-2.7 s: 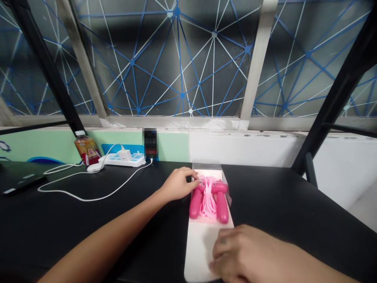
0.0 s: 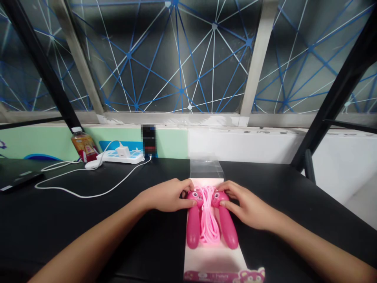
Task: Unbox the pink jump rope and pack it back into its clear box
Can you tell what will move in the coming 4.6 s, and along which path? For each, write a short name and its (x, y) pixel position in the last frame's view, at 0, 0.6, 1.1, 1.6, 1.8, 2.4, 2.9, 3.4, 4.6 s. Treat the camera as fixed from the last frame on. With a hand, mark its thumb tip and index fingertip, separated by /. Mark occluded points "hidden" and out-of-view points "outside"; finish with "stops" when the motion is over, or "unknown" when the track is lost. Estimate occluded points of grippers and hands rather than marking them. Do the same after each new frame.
pink jump rope: (210, 215) (212, 209) (211, 203) (208, 205) (210, 205) (209, 202) (209, 201) (208, 197) (212, 193)
pink and white cardboard insert: (212, 233) (212, 233) (214, 220) (213, 222) (214, 223) (215, 219) (215, 219) (213, 213) (212, 215)
left hand: (196, 203)/(194, 195) (203, 199)/(200, 191) (193, 175)/(198, 166) (191, 179)/(197, 173) (190, 179)/(198, 171) (192, 177)/(200, 173) (190, 178)/(200, 173) (191, 178)/(198, 177) (195, 184)/(205, 180)
right hand: (223, 201)/(218, 195) (216, 239)/(203, 225) (220, 227)/(204, 216) (217, 230)/(202, 224) (219, 231)/(198, 222) (221, 232)/(201, 221) (225, 234)/(202, 220) (225, 221)/(203, 211) (220, 224)/(206, 212)

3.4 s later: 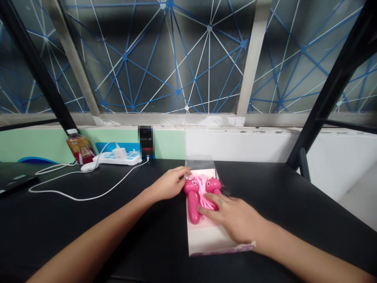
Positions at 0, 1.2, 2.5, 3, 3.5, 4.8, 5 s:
pink jump rope: (203, 197) (206, 193) (205, 174) (204, 176) (204, 172) stops
clear plastic box: (201, 170) (207, 174) (207, 174) (204, 176) stops
pink and white cardboard insert: (208, 212) (207, 214) (207, 195) (206, 193) (206, 185) (205, 182) (204, 182)
left hand: (186, 178)/(194, 177) (190, 184)/(200, 180) (191, 184)/(199, 183) (192, 184)/(196, 184) (191, 189)/(197, 181) (192, 188)/(194, 182) (190, 188)/(192, 181)
right hand: (220, 220)/(198, 211) (214, 223)/(201, 211) (210, 232)/(200, 214) (223, 199)/(216, 180) (223, 196)/(218, 182) (221, 187)/(221, 184) (218, 187)/(217, 183)

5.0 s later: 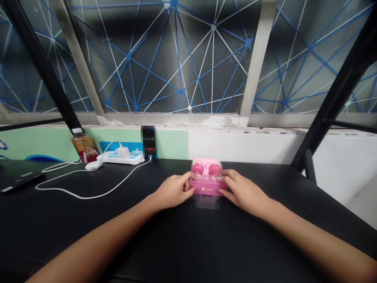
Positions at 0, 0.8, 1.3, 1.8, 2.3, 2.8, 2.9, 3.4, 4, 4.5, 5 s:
pink jump rope: (206, 171) (206, 172) (206, 172) (206, 172) (206, 172) (206, 172) (206, 172) (206, 172) (206, 172) (205, 178) (205, 187)
pink and white cardboard insert: (207, 183) (206, 185) (206, 185) (206, 185) (206, 185) (206, 185) (206, 185) (206, 185) (207, 187) (205, 195) (206, 210)
left hand: (193, 188)/(195, 181) (196, 191)/(197, 186) (195, 189)/(198, 184) (195, 190)/(199, 182) (193, 187)/(198, 182) (193, 187)/(199, 182) (193, 187)/(199, 182) (189, 187)/(199, 181) (193, 185)/(199, 181) (194, 186)/(197, 182) (196, 181)/(195, 179)
right hand: (222, 189)/(221, 184) (222, 205)/(220, 197) (221, 207)/(220, 197) (221, 189)/(216, 187) (221, 191)/(215, 188) (224, 190)/(217, 189) (224, 190)/(217, 188) (225, 189)/(215, 183) (222, 186)/(216, 185) (219, 211)/(213, 203) (224, 243)/(215, 249)

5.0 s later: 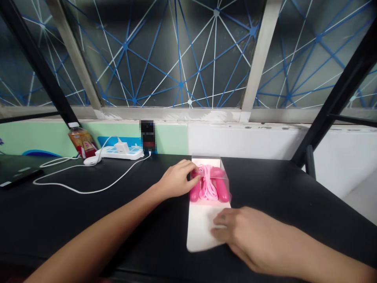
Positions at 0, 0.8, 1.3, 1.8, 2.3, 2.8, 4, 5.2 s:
pink jump rope: (209, 183) (212, 206) (212, 206) (209, 205) (210, 203) (213, 201) (216, 185) (213, 174)
pink and white cardboard insert: (209, 207) (214, 224) (214, 224) (214, 224) (214, 224) (213, 217) (216, 209) (213, 188)
left hand: (198, 177)/(198, 175) (198, 186)/(198, 178) (199, 194)/(195, 190) (197, 197)/(195, 189) (201, 194)/(197, 186) (197, 175)/(199, 168) (197, 181)/(207, 178) (199, 196)/(204, 180)
right hand: (229, 241)/(219, 248) (223, 197)/(218, 181) (226, 196)/(218, 186) (226, 195)/(222, 186) (217, 222)/(208, 206) (221, 221)/(202, 215) (219, 224)/(207, 210) (227, 192)/(223, 175)

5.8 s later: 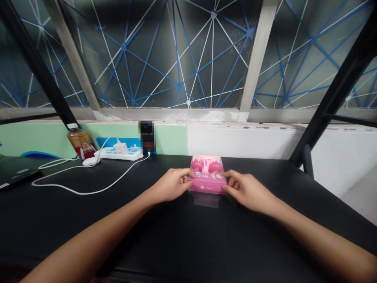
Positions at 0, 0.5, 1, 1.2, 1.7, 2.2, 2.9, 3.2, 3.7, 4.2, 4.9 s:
pink jump rope: (206, 168) (206, 168) (206, 168) (206, 168) (206, 168) (206, 168) (206, 168) (206, 168) (206, 173) (206, 172) (206, 207)
clear plastic box: (207, 175) (208, 173) (207, 175) (206, 174) (207, 175) (207, 176) (207, 175) (207, 176) (207, 174) (207, 170) (204, 165)
pink and white cardboard insert: (208, 181) (207, 182) (207, 182) (207, 182) (207, 182) (207, 182) (207, 182) (207, 182) (209, 191) (207, 192) (208, 225)
left hand: (192, 182)/(194, 181) (194, 183)/(195, 182) (194, 185)/(194, 185) (194, 185)/(195, 185) (196, 185)/(194, 186) (195, 187)/(197, 183) (189, 185)/(198, 182) (193, 184)/(199, 180) (195, 184)/(199, 182) (194, 178)/(199, 176) (192, 169)/(195, 164)
right hand: (226, 187)/(221, 179) (225, 187)/(221, 178) (220, 202)/(218, 193) (220, 203)/(218, 193) (223, 188)/(216, 185) (224, 189)/(216, 184) (228, 189)/(216, 183) (224, 185)/(216, 180) (225, 202)/(215, 181) (226, 218)/(214, 221) (227, 226)/(218, 222)

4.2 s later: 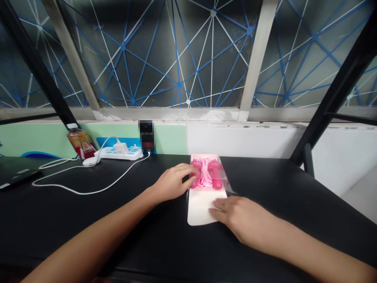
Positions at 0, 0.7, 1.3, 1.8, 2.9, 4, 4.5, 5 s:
pink jump rope: (206, 174) (206, 209) (204, 208) (207, 207) (208, 203) (208, 191) (210, 187) (207, 173)
pink and white cardboard insert: (207, 193) (208, 227) (208, 227) (208, 227) (210, 221) (213, 208) (210, 215) (209, 193)
left hand: (194, 179)/(199, 177) (192, 170)/(195, 164) (193, 195)/(190, 192) (200, 196)/(198, 188) (195, 177)/(198, 173) (189, 177)/(198, 174) (192, 180)/(204, 178) (192, 181)/(201, 180)
right hand: (226, 220)/(214, 222) (226, 228)/(218, 224) (218, 196)/(221, 192) (221, 197)/(221, 192) (211, 227)/(196, 214) (213, 210)/(200, 200) outside/(201, 248) (219, 231)/(207, 202)

